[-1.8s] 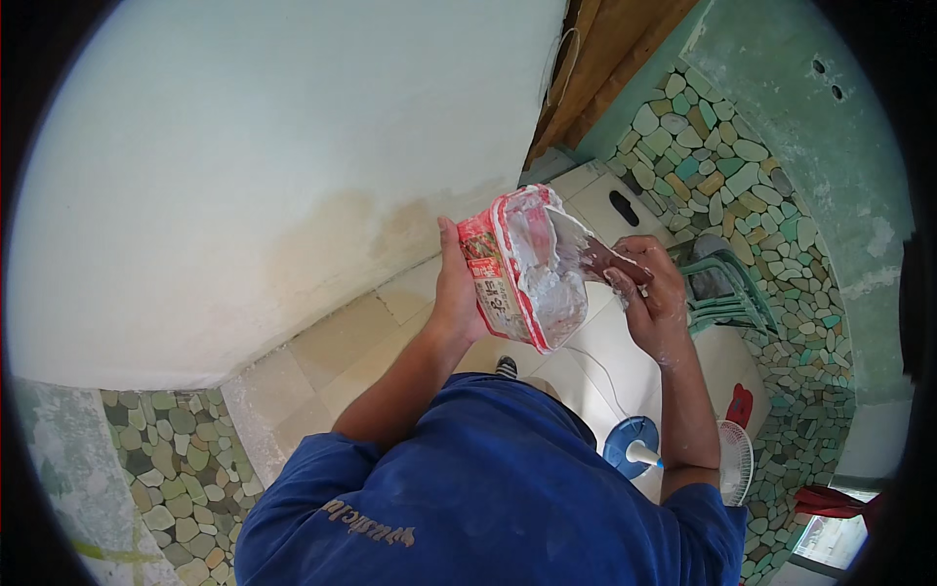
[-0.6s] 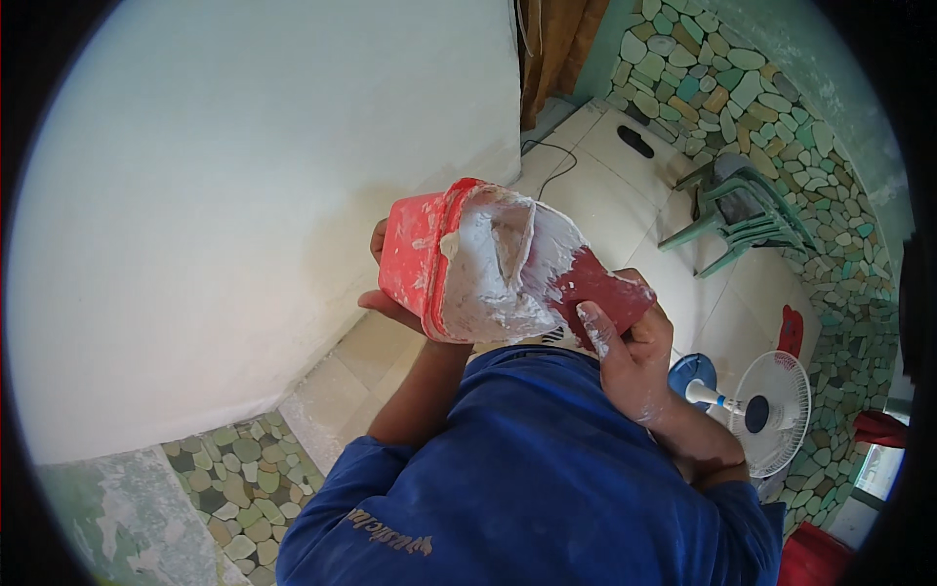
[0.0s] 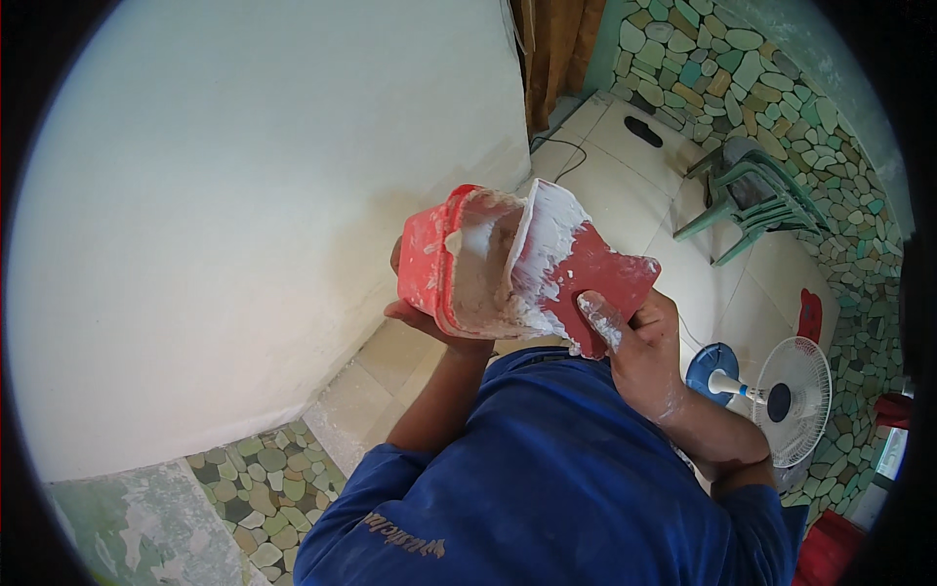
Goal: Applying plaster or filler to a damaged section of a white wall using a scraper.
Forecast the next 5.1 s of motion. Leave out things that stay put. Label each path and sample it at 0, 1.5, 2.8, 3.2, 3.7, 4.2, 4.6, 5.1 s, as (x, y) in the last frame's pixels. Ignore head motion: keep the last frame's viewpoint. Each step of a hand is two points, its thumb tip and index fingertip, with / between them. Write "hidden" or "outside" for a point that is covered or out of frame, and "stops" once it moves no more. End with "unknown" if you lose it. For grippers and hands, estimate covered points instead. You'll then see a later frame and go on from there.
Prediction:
red plastic tub of plaster: (468, 264) (516, 278) (528, 272) (539, 279) (523, 298) (432, 334) (414, 349) (407, 338)
red plastic scraper: (577, 268) (606, 238) hidden (604, 230) (579, 242) (476, 296) (446, 321) (461, 308)
left hand: (385, 284)/(429, 215) (466, 280)/(505, 243) (473, 274)/(511, 236) (487, 278)/(520, 247) (468, 298)/(502, 266) (387, 333)/(414, 303) (375, 334)/(401, 310) (391, 308)/(421, 301)
right hand: (584, 301)/(575, 284) (621, 245)/(607, 235) unknown

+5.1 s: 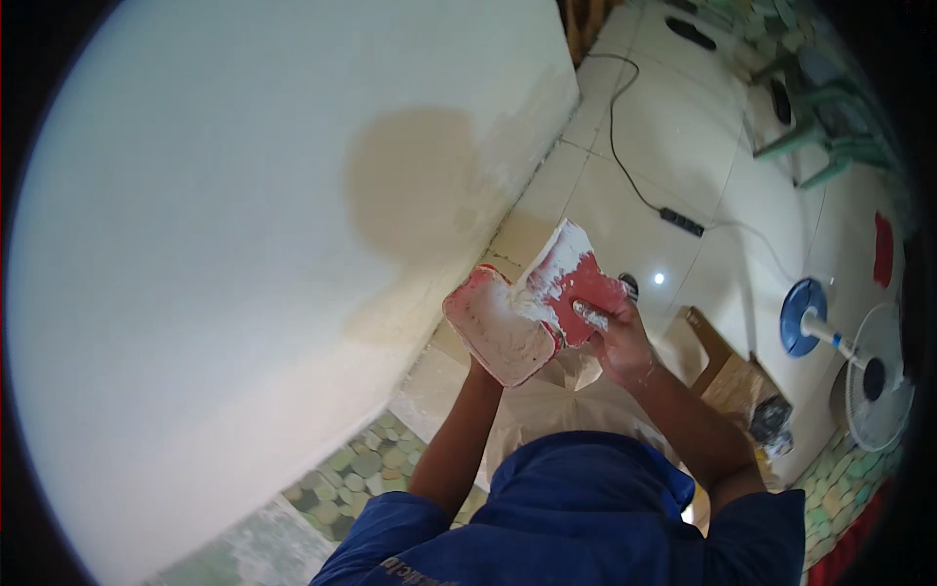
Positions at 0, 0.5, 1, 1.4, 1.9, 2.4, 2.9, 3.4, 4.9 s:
red plastic tub of plaster: (499, 327) (461, 319) (408, 373) (397, 371) (401, 365) (402, 360) (407, 355) (408, 351) (398, 342)
red plastic scraper: (571, 283) (556, 292) (473, 210) (415, 256) (445, 223) (462, 243) (446, 215) (461, 214) (408, 258)
left hand: (471, 293)/(508, 276) (448, 298)/(481, 292) (391, 337)/(426, 342) (388, 335)/(414, 351) (390, 329)/(418, 344) (395, 326)/(422, 344) (405, 326)/(428, 342) (406, 324)/(428, 340) (391, 309)/(419, 327)
right hand: (579, 310)/(574, 287) (557, 313)/(558, 298) (467, 221)/(472, 215) (427, 276)/(424, 257) (456, 233)/(451, 223) (463, 249)/(464, 241) (454, 230)/(450, 218) (465, 234)/(463, 216) (417, 270)/(414, 257)

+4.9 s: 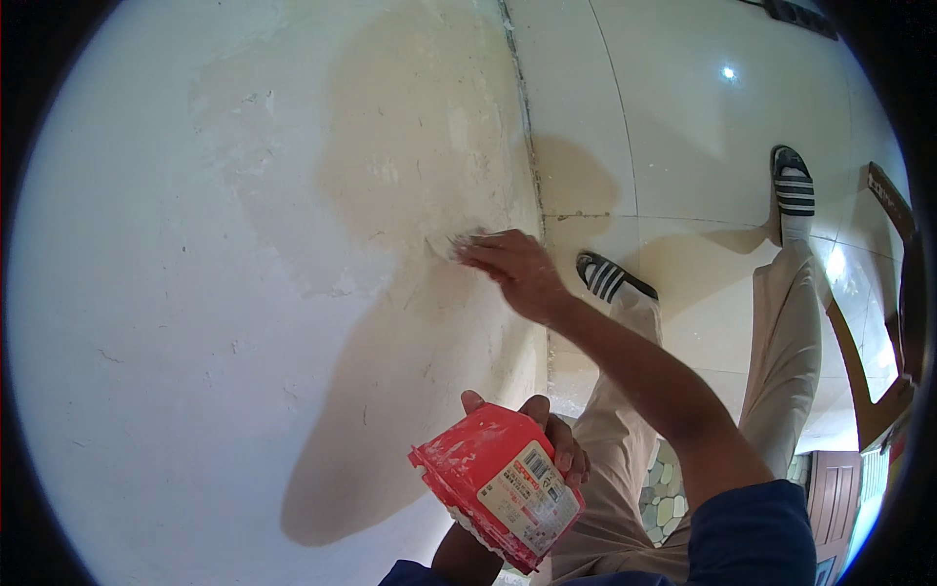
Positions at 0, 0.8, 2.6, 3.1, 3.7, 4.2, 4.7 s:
red plastic tub of plaster: (496, 483) (498, 474) hidden (506, 473) (503, 470) (499, 466) (496, 463)
red plastic scraper: (460, 248) (445, 157) (481, 159) (441, 181) (434, 175) (401, 92) (411, 47)
right hand: (491, 254)/(470, 240) (501, 181)/(458, 160) (509, 174)/(478, 161) (478, 181)/(442, 172) (477, 177)/(440, 177) (438, 105)/(408, 91) (436, 54)/(417, 51)

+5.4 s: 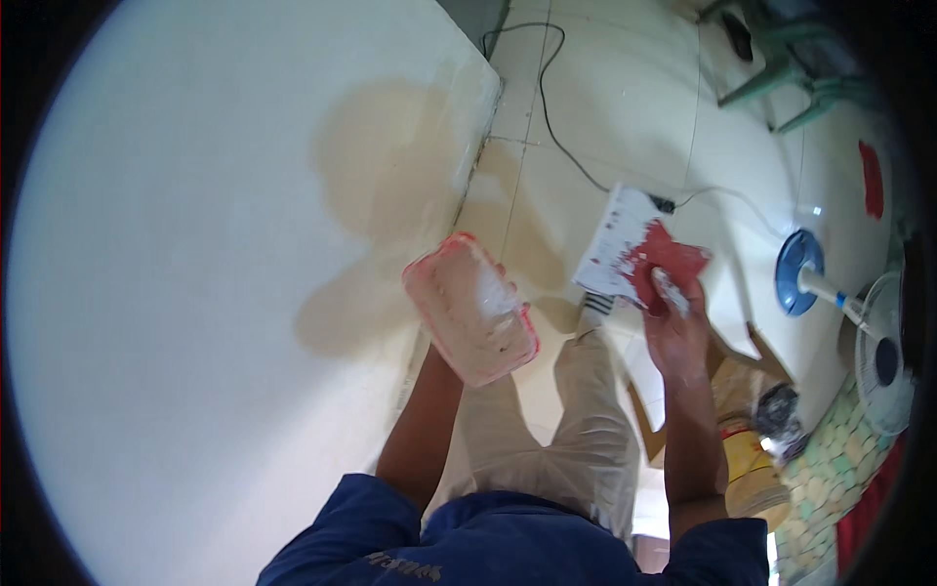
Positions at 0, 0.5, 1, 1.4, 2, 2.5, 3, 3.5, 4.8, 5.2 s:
red plastic tub of plaster: (470, 309) (655, 236) (642, 189) (578, 156) (523, 204) (517, 192) (506, 195) (495, 189) (515, 157) (541, 196)
red plastic scraper: (640, 255) (762, 214) (743, 153) (664, 141) (597, 136) (585, 167) (573, 165) (563, 168) (561, 110) (566, 91)
left hand: (439, 277)/(483, 261) (541, 180)/(620, 163) (526, 123)/(605, 124) (442, 101)/(549, 80) (406, 158)/(508, 124) (386, 174)/(474, 122) (371, 175)/(461, 125) (353, 174)/(442, 115) (387, 118)/(473, 103) (444, 106)/(538, 129)
right hand: (658, 281)/(658, 258) (777, 235)/(774, 203) (760, 165)/(754, 148) (667, 147)/(656, 114) (622, 173)/(609, 145) (602, 228)/(589, 200) (611, 210)/(601, 178) (588, 224)/(572, 199) (585, 139)/(572, 118) (606, 129)/(584, 98)

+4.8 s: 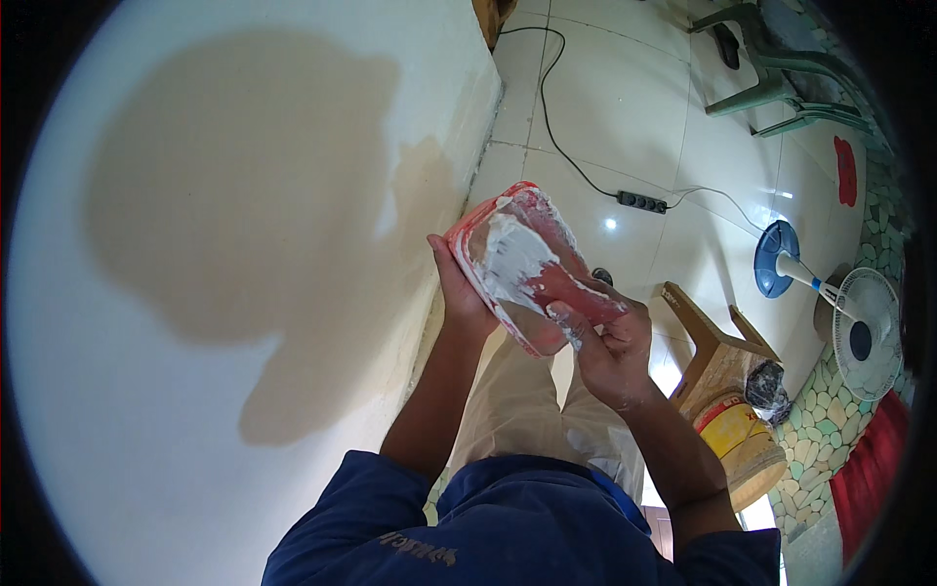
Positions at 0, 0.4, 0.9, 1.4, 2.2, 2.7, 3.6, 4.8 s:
red plastic tub of plaster: (517, 268) (533, 297) (533, 293) (474, 308) (492, 347) (486, 346) (453, 343) (421, 365)
red plastic scraper: (549, 278) (555, 264) (601, 248) (637, 231) (605, 210) (522, 172) (466, 139) (504, 88)
left hand: (422, 238)/(488, 204) (465, 223)/(538, 224) (486, 228)/(534, 222) (448, 269)/(498, 260) (452, 279)/(533, 285) (435, 288)/(501, 306) (396, 289)/(466, 304) (368, 332)/(415, 327)
right hand: (560, 307)/(555, 287) (576, 298)/(564, 279) (616, 275)/(611, 246) (656, 259)/(653, 229) (601, 223)/(601, 212) (523, 184)/(521, 168) (470, 165)/(472, 145) (509, 104)/(505, 88)

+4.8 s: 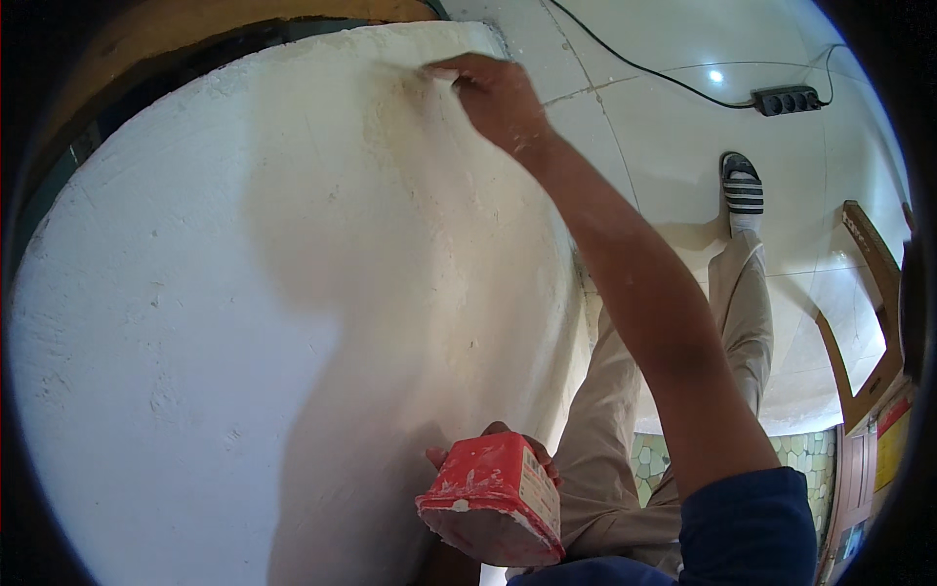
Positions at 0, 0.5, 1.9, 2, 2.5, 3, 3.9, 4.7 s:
red plastic tub of plaster: (492, 498) (489, 494) (484, 491) (484, 490) (484, 493) (479, 492) (480, 485) (475, 484)
red plastic scraper: (429, 73) (481, 130) (397, 81) (397, 119) (379, 82) (436, 222) (427, 135) (456, 212)
left hand: (432, 470)/(475, 463) (427, 452)/(487, 452) (404, 453)/(517, 435) (411, 444)/(524, 437) (413, 441)/(514, 436) (413, 435)/(494, 443) (417, 430)/(498, 440) (410, 429)/(496, 432)
right hand: (459, 86)/(432, 72) (510, 147)/(481, 132) (439, 90)/(404, 81) (445, 119)/(411, 111) (430, 101)/(393, 91) (469, 227)/(439, 215) (468, 131)/(437, 127) (491, 220)/(469, 212)

